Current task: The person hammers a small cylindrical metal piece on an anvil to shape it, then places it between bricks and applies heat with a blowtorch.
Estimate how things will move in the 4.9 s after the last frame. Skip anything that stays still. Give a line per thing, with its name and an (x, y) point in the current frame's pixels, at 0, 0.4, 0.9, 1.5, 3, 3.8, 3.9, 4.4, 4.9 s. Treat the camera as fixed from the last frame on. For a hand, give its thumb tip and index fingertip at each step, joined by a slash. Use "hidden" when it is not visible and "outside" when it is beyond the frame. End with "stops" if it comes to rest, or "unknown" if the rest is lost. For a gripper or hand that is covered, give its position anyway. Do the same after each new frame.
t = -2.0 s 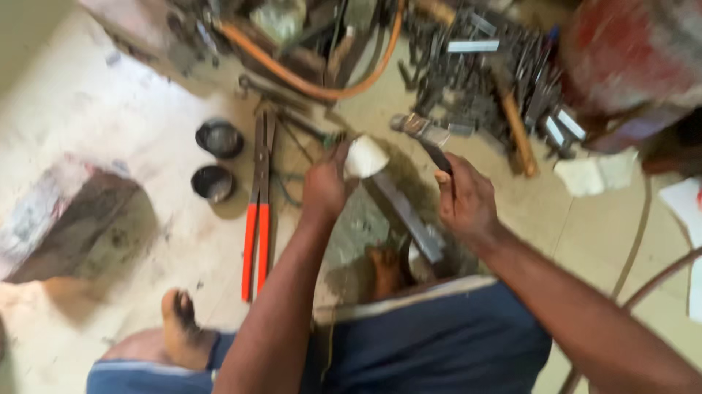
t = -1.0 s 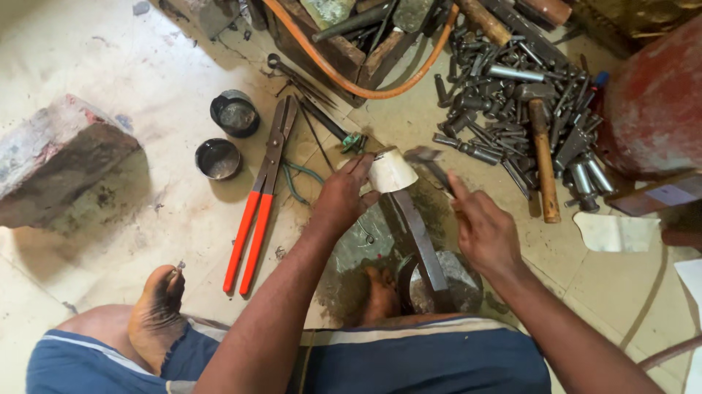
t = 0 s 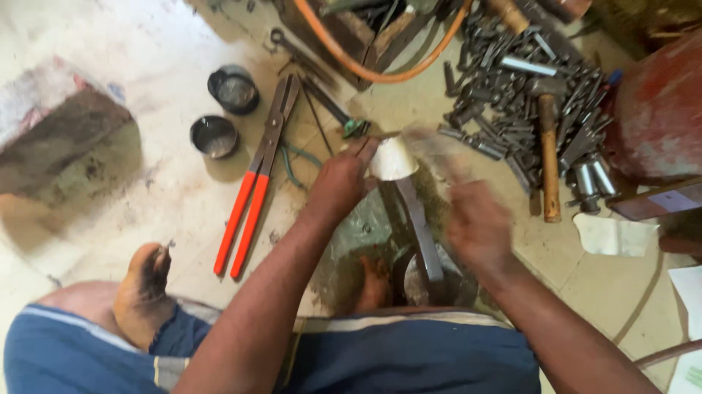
tapered silver metal cylinder: (393, 160) (394, 160) (391, 161) (390, 149) (385, 146) (385, 146) (391, 150) stops
small dark-handled hammer: (450, 173) (427, 163) (423, 166) (433, 165) (425, 173) (423, 174) (447, 158) (436, 157) (432, 172)
left hand: (374, 181)/(376, 138) (376, 182)/(378, 141) (373, 185)/(377, 142) (371, 174)/(374, 127) (369, 169)/(372, 124) (369, 168)/(374, 124) (369, 170)/(376, 130) (373, 178)/(379, 138) (372, 173)/(378, 130)
right hand: (460, 200)/(441, 180) (450, 197)/(438, 155) (445, 202)/(434, 163) (456, 205)/(445, 168) (449, 209)/(440, 167) (445, 210)/(437, 169) (452, 196)/(446, 168) (451, 194)/(444, 156) (450, 211)/(444, 174)

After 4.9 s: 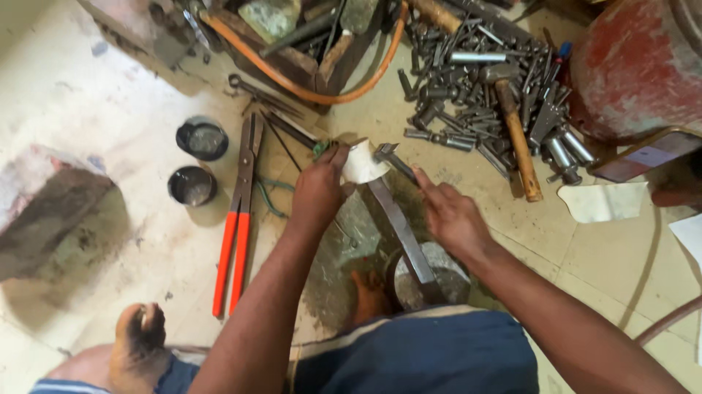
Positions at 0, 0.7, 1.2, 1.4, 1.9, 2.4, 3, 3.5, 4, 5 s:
tapered silver metal cylinder: (364, 163) (360, 158) (360, 156) (349, 134) (305, 236) outside outside outside outside outside
small dark-handled hammer: (408, 174) (410, 183) (420, 183) (470, 182) (501, 212) (483, 247) stops
left hand: (352, 187)/(348, 147) (352, 182)/(344, 143) (351, 179)/(344, 139) (341, 161)/(329, 117) (287, 285)/(275, 203) outside outside outside outside outside/(251, 363)
right hand: (433, 208)/(419, 174) (438, 210)/(417, 177) (434, 207)/(425, 174) (474, 200)/(479, 174) (494, 222)/(498, 201) outside/(263, 353) outside/(263, 358) outside outside outside/(274, 375)

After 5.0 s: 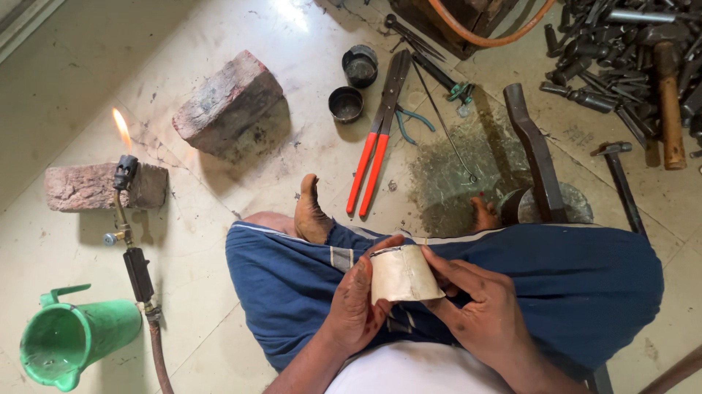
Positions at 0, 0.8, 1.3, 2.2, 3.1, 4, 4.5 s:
tapered silver metal cylinder: (404, 275) (419, 294) (402, 278) (319, 314) (282, 317) (315, 302) (232, 305)
long iron stake anvil with curved tip: (537, 156) (537, 156) (537, 156) (528, 149) (506, 169) hidden hidden
left hand: (361, 256)/(397, 241) (380, 270)/(407, 252) (363, 260)/(399, 241) (323, 333)/(331, 282) (292, 326)/(288, 279) (322, 324)/(317, 260) (237, 318)/(220, 269)
right hand: (423, 298)/(425, 246) (438, 276)/(434, 265) (436, 272)/(425, 262) (591, 374)/(627, 389) outside outside outside

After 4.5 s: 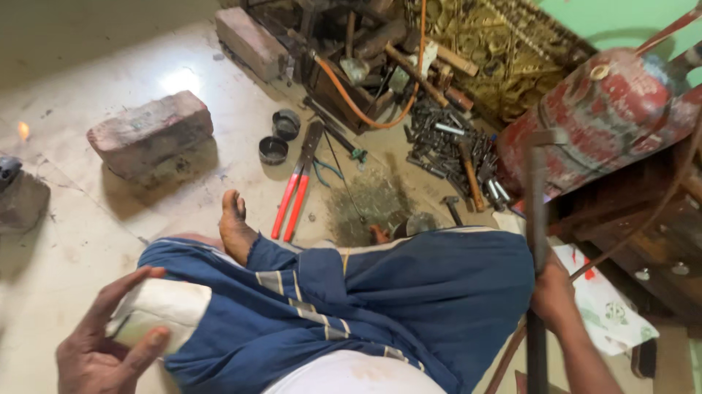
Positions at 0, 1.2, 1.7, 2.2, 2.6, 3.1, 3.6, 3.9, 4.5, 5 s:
tapered silver metal cylinder: (160, 315) (200, 287) (331, 206) (379, 148) (399, 175) (402, 173) (398, 173) stops
small dark-handled hammer: (455, 213) (455, 213) (455, 213) (455, 213) (467, 208) (498, 123) (465, 133) (472, 125) (464, 142) (506, 111)
long iron stake anvil with rounded head: (537, 235) (437, 219) (424, 197) (428, 193) stops
left hand: (167, 328)/(149, 276) (208, 294)/(188, 248) (328, 205)/(325, 188) (382, 145)/(372, 139) (386, 173)/(384, 172) (399, 168)/(400, 164) (397, 166)/(398, 162) (398, 169)/(399, 164) (396, 165)/(397, 163) (388, 167)/(389, 165)
right hand: (516, 278)/(523, 285) (429, 336)/(435, 332) (426, 342)/(429, 333) (457, 261)/(469, 244) (460, 249)/(465, 242) (479, 186)/(484, 175) (450, 206)/(448, 180) (458, 206)/(448, 183) (457, 213)/(445, 190) (472, 190)/(482, 167)

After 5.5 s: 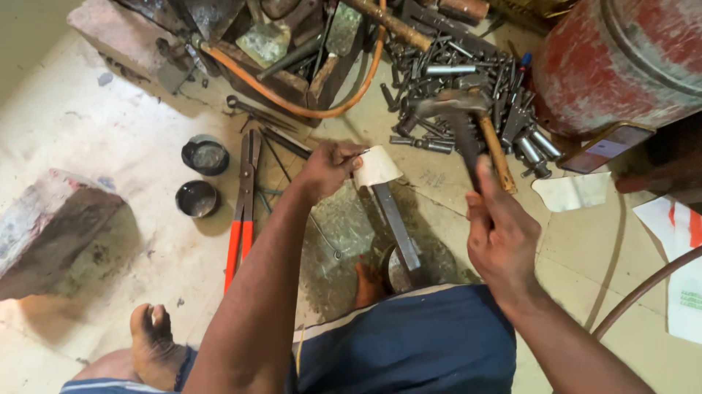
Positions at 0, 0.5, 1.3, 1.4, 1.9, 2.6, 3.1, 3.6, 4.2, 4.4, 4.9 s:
small dark-handled hammer: (468, 149) (449, 154) (424, 169) (467, 159) (455, 162) (416, 187) (438, 181) (453, 167) (410, 187) (449, 171) (451, 167)
left hand: (363, 162)/(368, 154) (362, 160)/(367, 151) (361, 159)/(365, 149) (359, 158)/(362, 148) (359, 159)/(363, 149) (359, 152)/(361, 139) (353, 152)/(360, 144) (361, 149)/(362, 135) (366, 148)/(368, 138) (366, 151)/(370, 144) (361, 149)/(364, 137)
right hand: (481, 196)/(486, 163) (454, 208)/(446, 189) (444, 214)/(437, 180) (468, 198)/(479, 165) (465, 207)/(458, 212) (436, 226)/(430, 187) (454, 211)/(447, 203) (464, 202)/(473, 172) (446, 231)/(429, 193) (459, 205)/(471, 175) (463, 204)/(461, 212)

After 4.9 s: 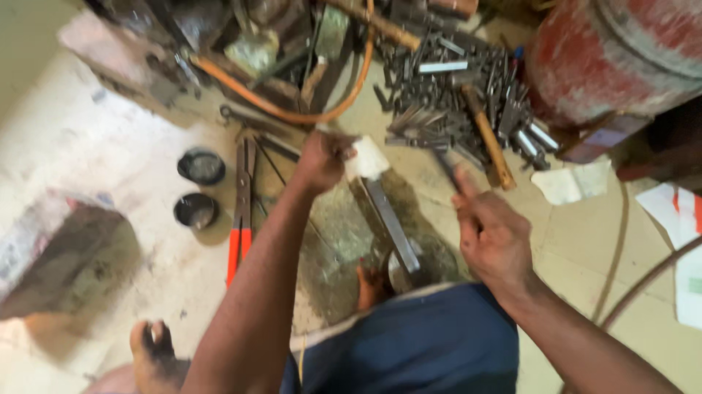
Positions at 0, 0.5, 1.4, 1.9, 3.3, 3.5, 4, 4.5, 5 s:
small dark-handled hammer: (444, 166) (437, 173) (409, 185) (422, 177) (422, 186) (427, 184) (463, 151) (424, 173) (409, 182)
left hand: (356, 151)/(359, 139) (343, 158)/(345, 148) (353, 160)/(347, 158) (352, 159)/(346, 155) (364, 194)/(360, 142) (360, 194)/(363, 147) (362, 193)/(358, 147) (369, 201)/(357, 146) (370, 201)/(358, 148)
right hand: (460, 201)/(459, 210) (452, 214)/(443, 194) (448, 233)/(427, 193) (448, 215)/(438, 194) (445, 226)/(442, 191) (449, 226)/(436, 203) (469, 199)/(477, 169) (444, 211)/(430, 187) (436, 239)/(426, 201)

